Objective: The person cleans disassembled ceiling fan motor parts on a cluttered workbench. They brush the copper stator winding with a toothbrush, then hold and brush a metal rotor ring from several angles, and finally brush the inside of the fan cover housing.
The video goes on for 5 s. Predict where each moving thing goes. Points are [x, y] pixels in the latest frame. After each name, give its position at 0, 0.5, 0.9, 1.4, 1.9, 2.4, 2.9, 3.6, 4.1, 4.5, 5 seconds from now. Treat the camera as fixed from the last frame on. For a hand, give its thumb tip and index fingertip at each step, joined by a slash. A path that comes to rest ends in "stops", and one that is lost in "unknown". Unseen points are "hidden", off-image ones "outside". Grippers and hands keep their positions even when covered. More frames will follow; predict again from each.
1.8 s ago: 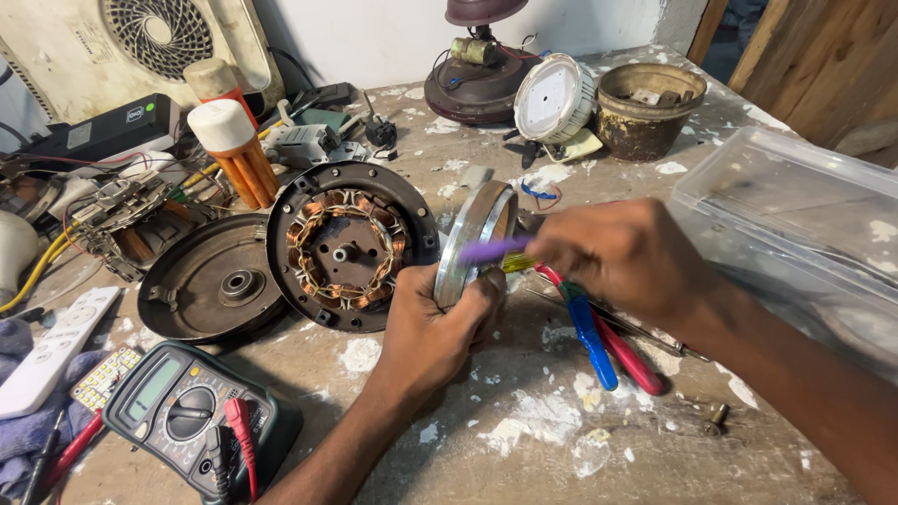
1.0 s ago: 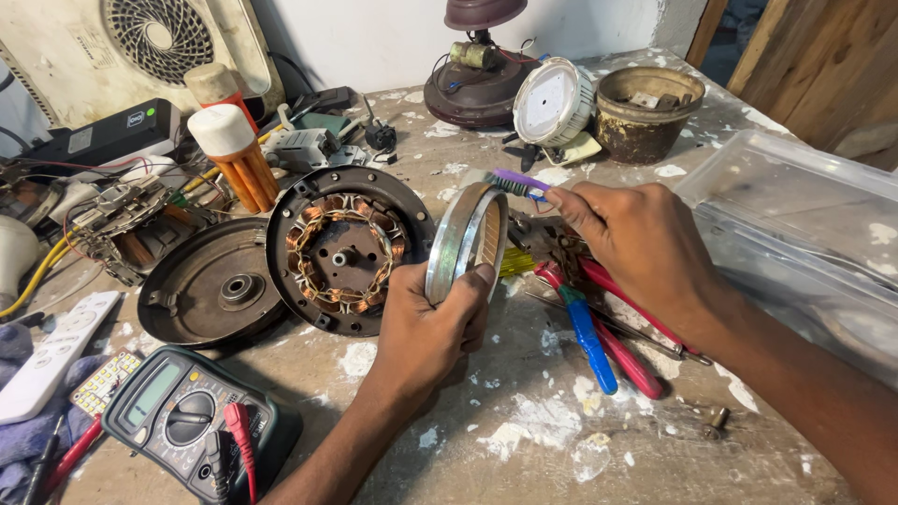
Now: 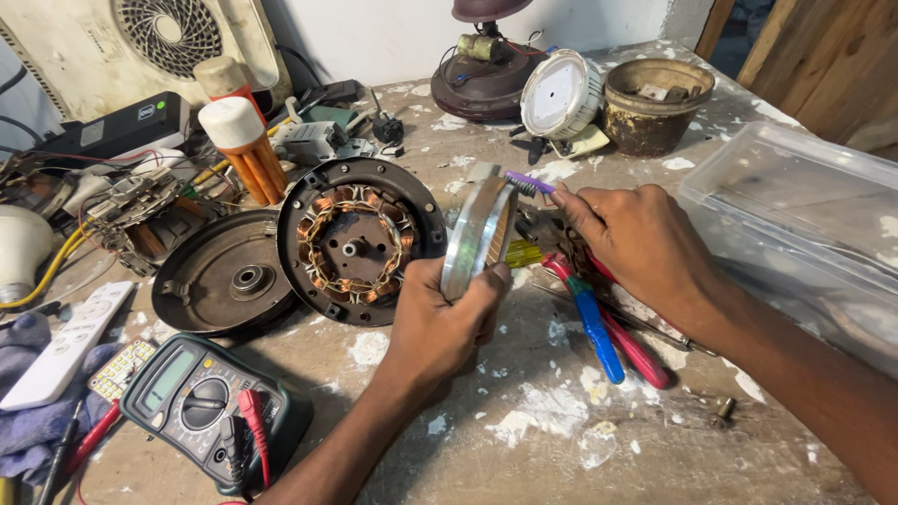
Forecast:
metal rotor ring: [480, 236] [521, 253] [525, 258] [522, 261] [505, 250] [515, 257] [498, 252] [520, 259] [527, 261] [529, 260] [514, 259]
purple toothbrush: [549, 191] [576, 176] [561, 194] [559, 224] [550, 266] [575, 194] [550, 230] [553, 254] [564, 210] [569, 265] [562, 225]
left hand: [500, 276]/[493, 311] [559, 325]/[540, 336] [567, 335]/[562, 307] [561, 315]/[555, 313] [556, 307]/[551, 317] [569, 325]/[546, 343] [546, 275]/[554, 315] [576, 342]/[567, 328] [577, 317]/[549, 351] [579, 343]/[548, 343] [571, 330]/[566, 328]
right hand: [561, 200]/[579, 216] [569, 200]/[571, 247] [548, 233]/[548, 270] [567, 208]/[595, 250] [565, 254]/[584, 256] [584, 180]/[596, 229] [565, 234]/[577, 241] [565, 259]/[573, 249] [577, 197]/[601, 209] [581, 266]/[622, 246] [574, 214]/[606, 227]

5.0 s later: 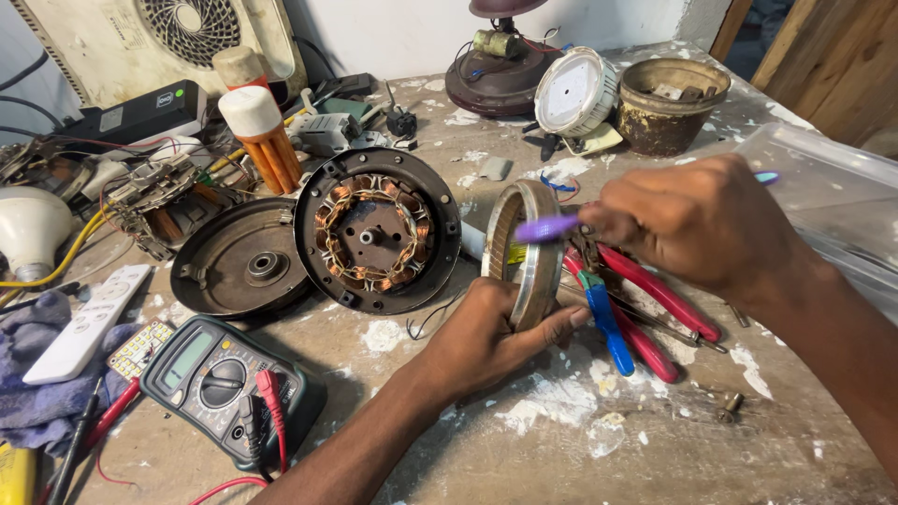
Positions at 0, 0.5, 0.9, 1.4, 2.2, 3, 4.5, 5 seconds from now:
purple toothbrush: [572, 222] [578, 183] [583, 199] [576, 213] [578, 211] [572, 220] [569, 237] [571, 230]
left hand: [578, 325]/[573, 324] [579, 344]/[582, 323] [590, 356]/[572, 336] [580, 318]/[553, 336] [578, 337]/[581, 314] [593, 328]/[571, 345] [591, 363]/[592, 326] [580, 318]/[559, 330]
right hand: [584, 210]/[616, 225] [594, 190]/[624, 197] [563, 220]/[572, 204] [563, 222]/[603, 215] [606, 220]/[567, 205] [581, 230]/[574, 233] [562, 256]/[571, 245] [570, 248]/[578, 239]

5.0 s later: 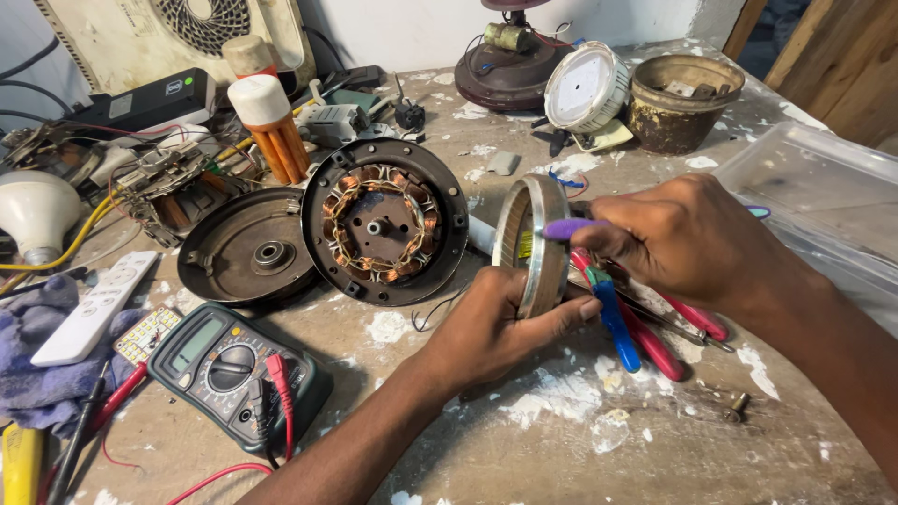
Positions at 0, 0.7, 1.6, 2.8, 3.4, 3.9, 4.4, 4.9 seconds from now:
metal rotor ring: [533, 247] [521, 239] [566, 284] [515, 240] [523, 247] [508, 235] [528, 251] [501, 235]
purple toothbrush: [578, 227] [566, 243] [586, 202] [562, 262] [564, 258] [553, 272] [569, 225] [555, 276]
left hand: [586, 315]/[564, 327] [579, 320]/[549, 324] [609, 388]/[597, 372] [586, 312]/[577, 300] [579, 350]/[584, 316] [555, 306]/[559, 300] [582, 341]/[587, 314] [561, 323]/[543, 312]
right hand: [577, 245]/[585, 237] [554, 267]/[591, 251] [598, 208]/[596, 209] [553, 279]/[585, 271] [568, 277]/[607, 286] [541, 291]/[570, 269] [565, 240]/[590, 235] [547, 304]/[580, 277]

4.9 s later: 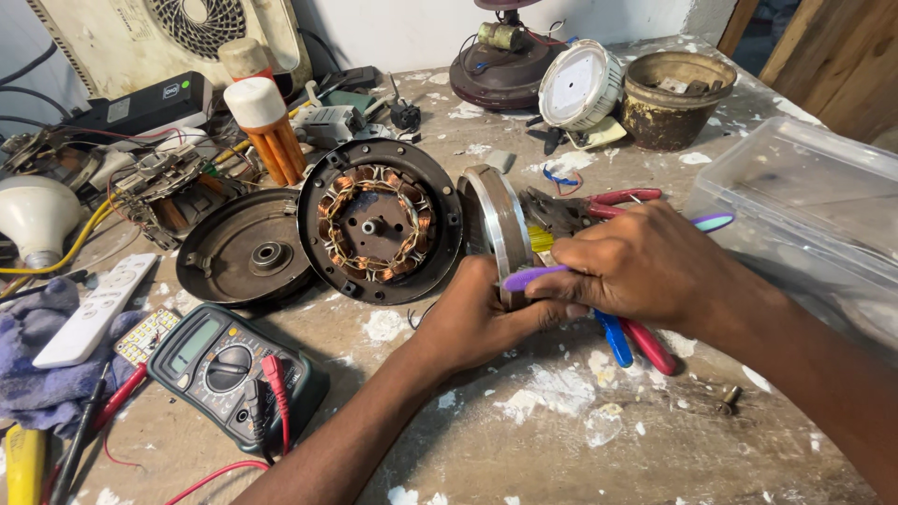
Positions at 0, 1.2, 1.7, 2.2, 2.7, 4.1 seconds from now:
metal rotor ring: [497, 233] [517, 243] [512, 237] [537, 251] [533, 249] [523, 241]
purple toothbrush: [550, 274] [562, 276] [567, 259] [576, 212] [573, 240] [573, 251]
left hand: [556, 320]/[539, 309] [566, 342]/[551, 339] [591, 312]/[576, 305] [589, 354]/[593, 326] [587, 360]/[590, 330] [580, 334]/[560, 302]
right hand: [542, 301]/[576, 274] [555, 299]/[595, 284] [558, 285]/[581, 266] [575, 233]/[579, 226] [566, 260]/[600, 261] [563, 275]/[592, 264]

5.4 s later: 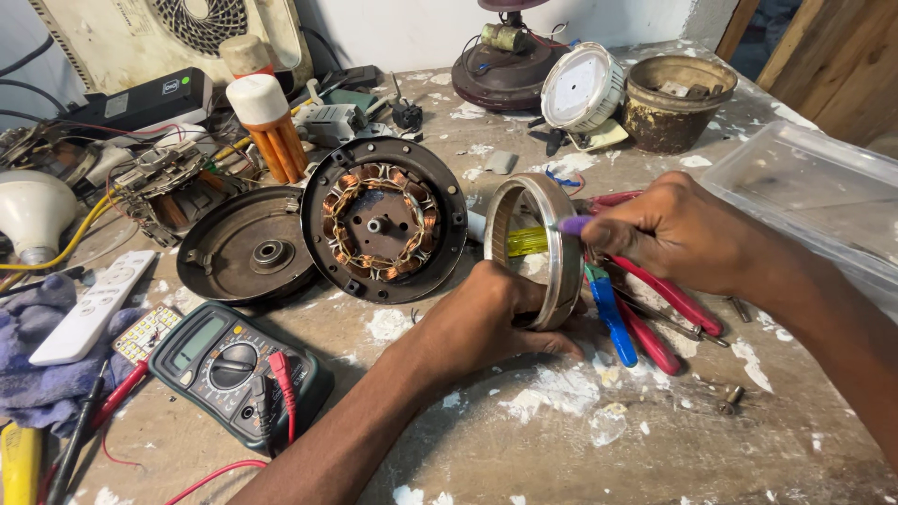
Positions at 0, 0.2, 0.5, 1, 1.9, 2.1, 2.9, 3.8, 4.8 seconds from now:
metal rotor ring: [533, 251] [529, 244] [513, 235] [531, 247] [538, 250] [539, 241] [545, 258] [536, 245] [524, 240]
purple toothbrush: [581, 224] [571, 271] [563, 274] [577, 208] [576, 225] [577, 240] [602, 247] [593, 216] [596, 207]
left hand: [572, 365]/[582, 314] [570, 345]/[568, 314] [581, 315]/[567, 298] [576, 343]/[577, 313] [580, 356]/[582, 316] [581, 312]/[571, 299] [576, 334]/[567, 315] [545, 283]/[539, 266] [510, 249]/[506, 220]
right hand: [588, 238]/[609, 260] [578, 284]/[620, 304] [563, 292]/[572, 294] [588, 233]/[595, 227] [578, 236]/[575, 233] [588, 254]/[590, 264] [587, 279]/[631, 264] [577, 234]/[611, 226] [586, 226]/[597, 215]

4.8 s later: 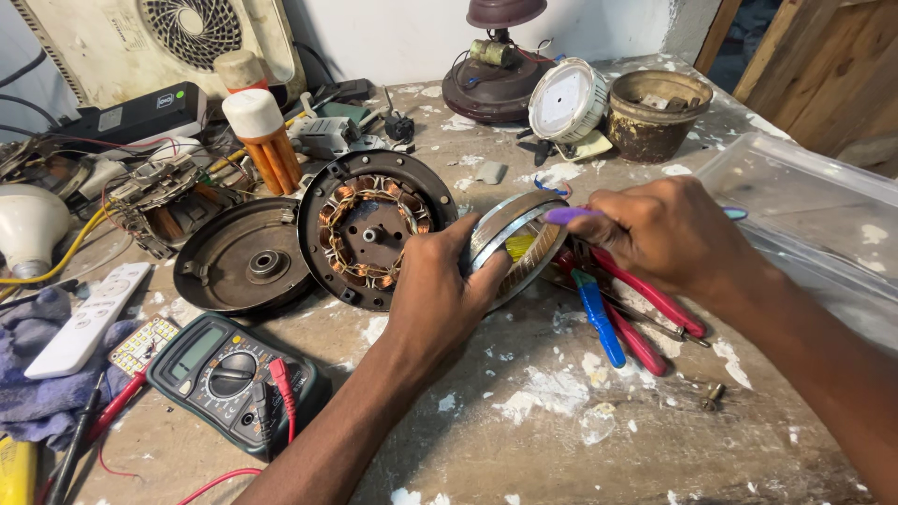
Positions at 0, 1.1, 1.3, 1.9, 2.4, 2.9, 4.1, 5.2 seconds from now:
metal rotor ring: [515, 247] [527, 254] [530, 261] [527, 271] [539, 292] [522, 272] [509, 260] [504, 285]
purple toothbrush: [584, 215] [619, 219] [596, 238] [618, 248] [579, 263] [612, 265] [602, 243] [609, 272]
left hand: [501, 256]/[497, 228] [483, 266]/[492, 222] [482, 263]/[496, 233] [484, 263]/[492, 245] [502, 257]/[512, 251] [477, 263]/[480, 242] [490, 225]/[487, 264] [429, 200]/[422, 259]
right hand: [575, 232]/[585, 222] [593, 226]/[630, 220] [589, 245]/[604, 215] [597, 223]/[625, 233] [578, 222]/[590, 227] [583, 237]/[628, 243] [576, 205]/[606, 228] [607, 216]/[611, 249]

